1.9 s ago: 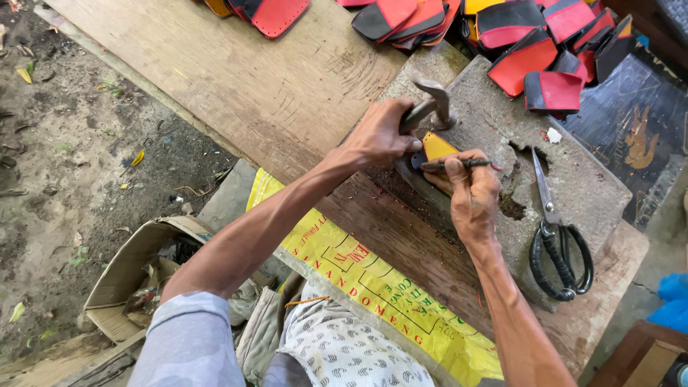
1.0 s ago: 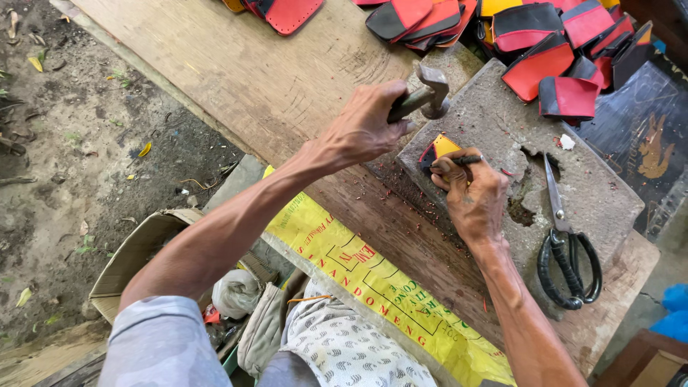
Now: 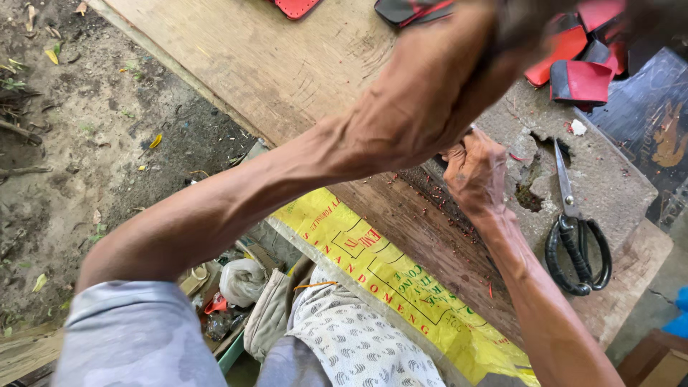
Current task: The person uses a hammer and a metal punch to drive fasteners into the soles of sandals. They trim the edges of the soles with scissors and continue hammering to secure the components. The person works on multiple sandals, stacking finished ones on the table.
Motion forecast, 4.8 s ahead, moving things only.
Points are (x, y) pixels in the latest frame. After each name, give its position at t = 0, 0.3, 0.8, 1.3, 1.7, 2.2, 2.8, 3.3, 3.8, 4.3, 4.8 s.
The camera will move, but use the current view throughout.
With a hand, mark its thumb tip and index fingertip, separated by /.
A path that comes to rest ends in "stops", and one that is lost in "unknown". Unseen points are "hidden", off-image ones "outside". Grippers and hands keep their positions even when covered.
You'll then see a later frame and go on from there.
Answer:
claw hammer: (527, 22) (463, 90) (461, 84) (548, 6) (469, 94) (485, 81) (470, 13) (464, 99) (432, 105) (438, 109) (438, 111)
metal punch: (464, 134) (462, 139) (468, 142) (468, 144) (468, 146) (466, 147) (467, 149) (481, 150) (491, 169) (488, 162) (485, 155)
yellow and dark leather piece: (451, 140) (451, 140) (451, 140) (451, 140) (451, 140) (451, 140) (451, 140) (451, 140) (463, 154) stops
left hand: (515, 67)/(500, 50) (456, 109)/(435, 104) (454, 108)/(435, 96) (537, 48)/(574, 1) (464, 111)/(441, 106) (483, 103)/(456, 92) (519, 96)/(521, 72) (462, 126)/(437, 117) (432, 143)/(422, 115) (438, 152)/(422, 116) (437, 151)/(423, 116)
right hand: (447, 136)/(447, 142) (447, 138)/(452, 139) (454, 141)/(456, 146) (449, 138)/(450, 144) (458, 140)/(457, 146) (452, 146)/(454, 151) (450, 148)/(457, 151) (469, 142)/(469, 151) (468, 189)/(485, 143) (468, 189)/(468, 159) (481, 149)/(474, 150)

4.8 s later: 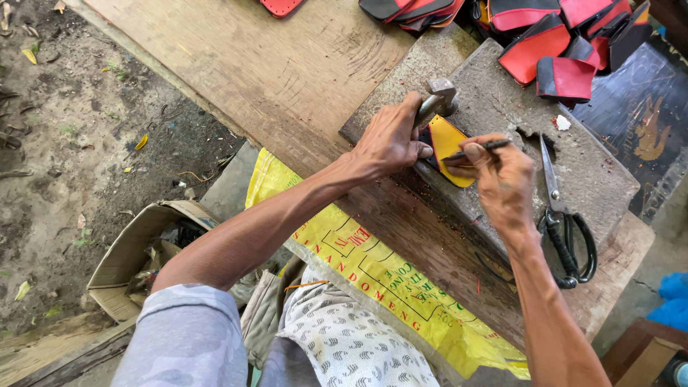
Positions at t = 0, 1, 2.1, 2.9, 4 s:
claw hammer: (428, 108) (430, 106) (463, 118) (401, 117) (435, 97)
metal punch: (475, 151) (462, 154) (461, 155) (472, 155) (465, 164)
left hand: (428, 148)/(414, 113) (432, 142)/(417, 114) (454, 137)/(432, 133) (392, 130)/(378, 126) (426, 123)/(428, 101)
right hand: (471, 145)/(464, 146) (450, 151)/(451, 153) (448, 148)/(453, 150) (465, 151)/(464, 158) (447, 176)/(457, 142)

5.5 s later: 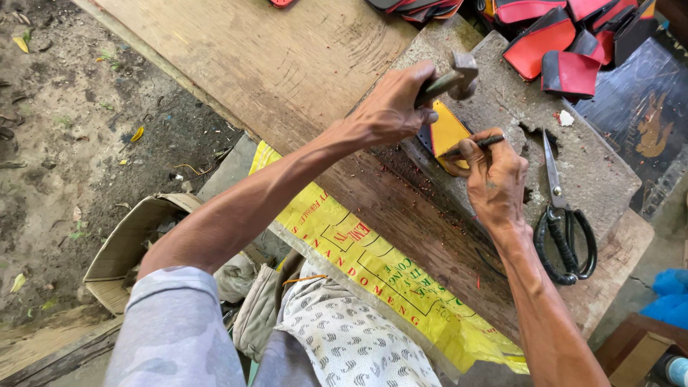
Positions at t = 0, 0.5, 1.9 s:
claw hammer: (441, 85) (431, 77) (467, 104)
left hand: (432, 113)/(424, 94) (426, 108)/(414, 84) (464, 124)/(435, 116)

